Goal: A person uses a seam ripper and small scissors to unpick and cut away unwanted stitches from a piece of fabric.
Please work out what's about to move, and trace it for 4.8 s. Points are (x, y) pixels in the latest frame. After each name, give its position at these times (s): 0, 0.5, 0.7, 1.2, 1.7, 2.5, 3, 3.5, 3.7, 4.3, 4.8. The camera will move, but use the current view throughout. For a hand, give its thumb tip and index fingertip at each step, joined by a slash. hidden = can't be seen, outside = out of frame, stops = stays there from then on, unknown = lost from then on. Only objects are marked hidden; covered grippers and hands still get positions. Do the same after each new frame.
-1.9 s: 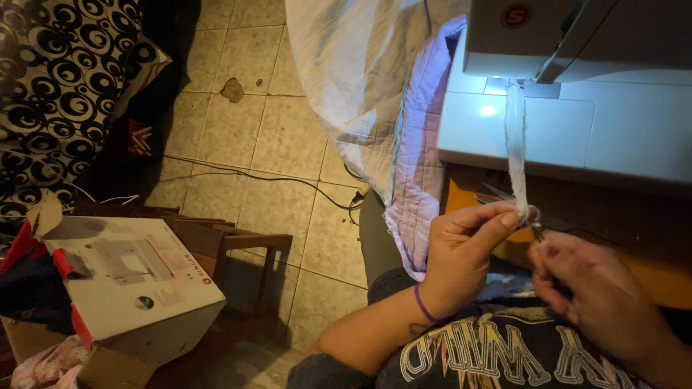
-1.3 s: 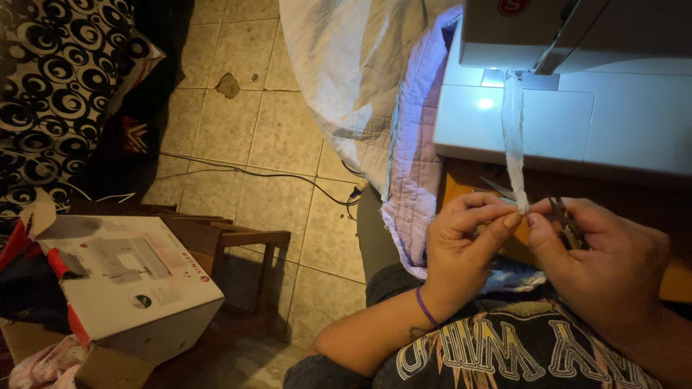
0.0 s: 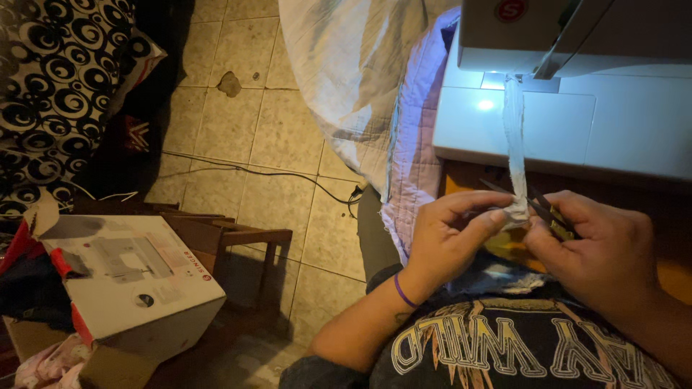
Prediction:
small yellow-handled thread snips: (555, 217) (550, 217) (545, 215) (531, 213) (556, 226) (532, 249) (531, 245) (532, 246) (530, 246) (532, 245) (536, 243)
left hand: (500, 213)/(510, 202) (515, 207)/(516, 203) (514, 210)/(516, 204) (508, 210)/(514, 210) (496, 215)/(503, 210) (501, 213)/(511, 209) (505, 213)/(513, 219) (509, 216)/(517, 216) (509, 215)/(515, 215) (513, 214)/(526, 219) (513, 218)/(521, 233)
right hand: (536, 224)/(533, 214) (533, 219)/(533, 202) (530, 219)/(528, 201) (518, 223)/(526, 201) (541, 226)/(532, 248) (536, 229)/(516, 266) (537, 229)/(520, 264) (534, 228)/(523, 264) (532, 228)/(526, 266) (536, 230)/(528, 265) (534, 229)/(528, 260)

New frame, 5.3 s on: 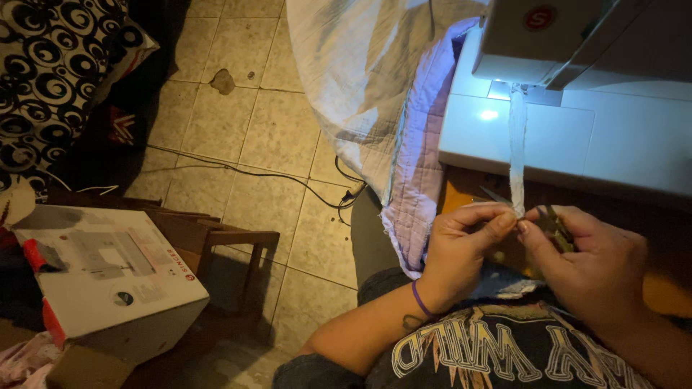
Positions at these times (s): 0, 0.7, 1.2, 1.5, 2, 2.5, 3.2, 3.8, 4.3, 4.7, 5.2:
small yellow-handled thread snips: (558, 229) (549, 219) (550, 216) (553, 217) (551, 256) (541, 255) (545, 251) (544, 247) (546, 246) (549, 244) (550, 253)
left hand: (510, 221)/(513, 215) (506, 215)/(507, 213) (504, 209)/(510, 203) (517, 209)/(517, 206) (514, 216)/(517, 208) (519, 220)/(518, 210) stops
right hand: (527, 228)/(532, 215) (535, 225)/(537, 206) (534, 217)/(529, 213) (534, 217)/(531, 217) (558, 237)/(526, 262) (544, 241)/(523, 264) (551, 233)/(525, 257) (551, 239)/(532, 266) (550, 237)/(532, 263) (547, 234)/(539, 258) (552, 236)/(535, 262)

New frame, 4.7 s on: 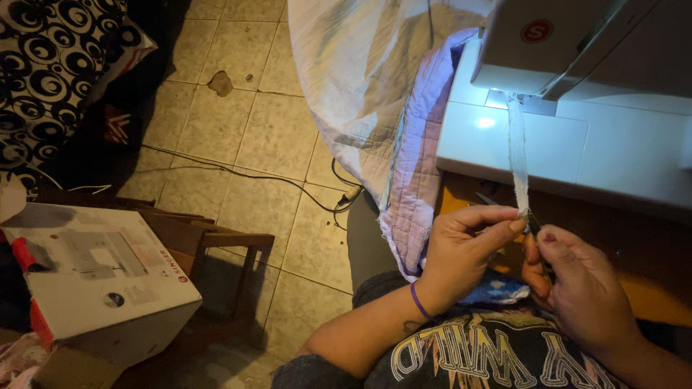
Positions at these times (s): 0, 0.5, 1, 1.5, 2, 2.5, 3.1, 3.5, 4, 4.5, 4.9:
small yellow-handled thread snips: (542, 250) (543, 259) (546, 251) (563, 230) (552, 222) (547, 215) (556, 213) stops
left hand: (519, 226)/(518, 217) (515, 227)/(515, 218) (515, 226)/(516, 217) (517, 225)/(518, 218) (518, 224)/(517, 217) (508, 223)/(509, 213) (506, 207)/(505, 197) (523, 207)/(517, 205) (494, 217)/(496, 210) (453, 191)/(449, 185) (512, 213)/(486, 212)
right hand: (541, 240)/(532, 263) (545, 242)/(528, 267) (549, 235)/(530, 259) (533, 223)/(530, 217) (533, 219)/(531, 218) (536, 218)/(537, 217) (532, 225)/(526, 231) (535, 226)/(531, 233) (532, 220)/(529, 230) (531, 225)/(527, 227) (531, 223)/(530, 232)

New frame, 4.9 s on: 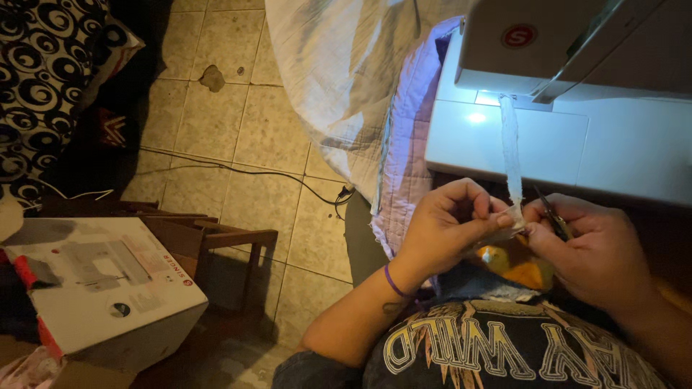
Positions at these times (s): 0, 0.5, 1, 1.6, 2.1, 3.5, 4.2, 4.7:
small yellow-handled thread snips: (555, 220) (549, 222) (550, 222) (539, 265) (539, 263) (536, 254) (543, 256) (544, 252)
left hand: (507, 221)/(479, 219) (501, 225)/(514, 209) (508, 227)/(506, 208) (512, 227)/(505, 206) (511, 230)/(506, 208) (515, 234)/(509, 206) stops
right hand: (530, 227)/(529, 236) (524, 226)/(526, 235) (520, 230)/(518, 234) (546, 238)/(517, 273) (544, 239)/(520, 275) (538, 237)/(522, 266) (545, 234)/(525, 265) (549, 230)/(531, 261)

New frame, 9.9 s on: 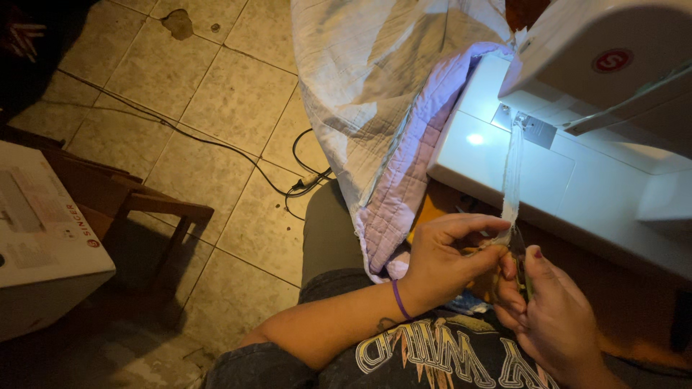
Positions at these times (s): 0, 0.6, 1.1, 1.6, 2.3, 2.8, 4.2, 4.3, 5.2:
white fabric strip: (511, 196) (510, 197) (509, 196) (505, 194) (505, 195) (506, 194) (504, 199) (504, 200) (486, 199)
small yellow-handled thread snips: (521, 266) (529, 257) (519, 266) (516, 263) (516, 260) (515, 258) (535, 231) (533, 231) hidden
left hand: (500, 248)/(504, 225) (493, 253)/(505, 227) (497, 249)/(502, 226) (493, 246)/(497, 228) (489, 248)/(496, 230) (492, 248)/(497, 230) (490, 248)/(481, 224) (485, 243)/(474, 221) (462, 261)/(456, 257)
right hand: (531, 247)/(508, 276) (537, 237)/(518, 269) (526, 247)/(504, 275) (520, 242)/(499, 273) (521, 238)/(500, 267) (518, 235)/(500, 263) (500, 235)/(502, 232) (500, 234)/(502, 235) (523, 245)/(509, 246)

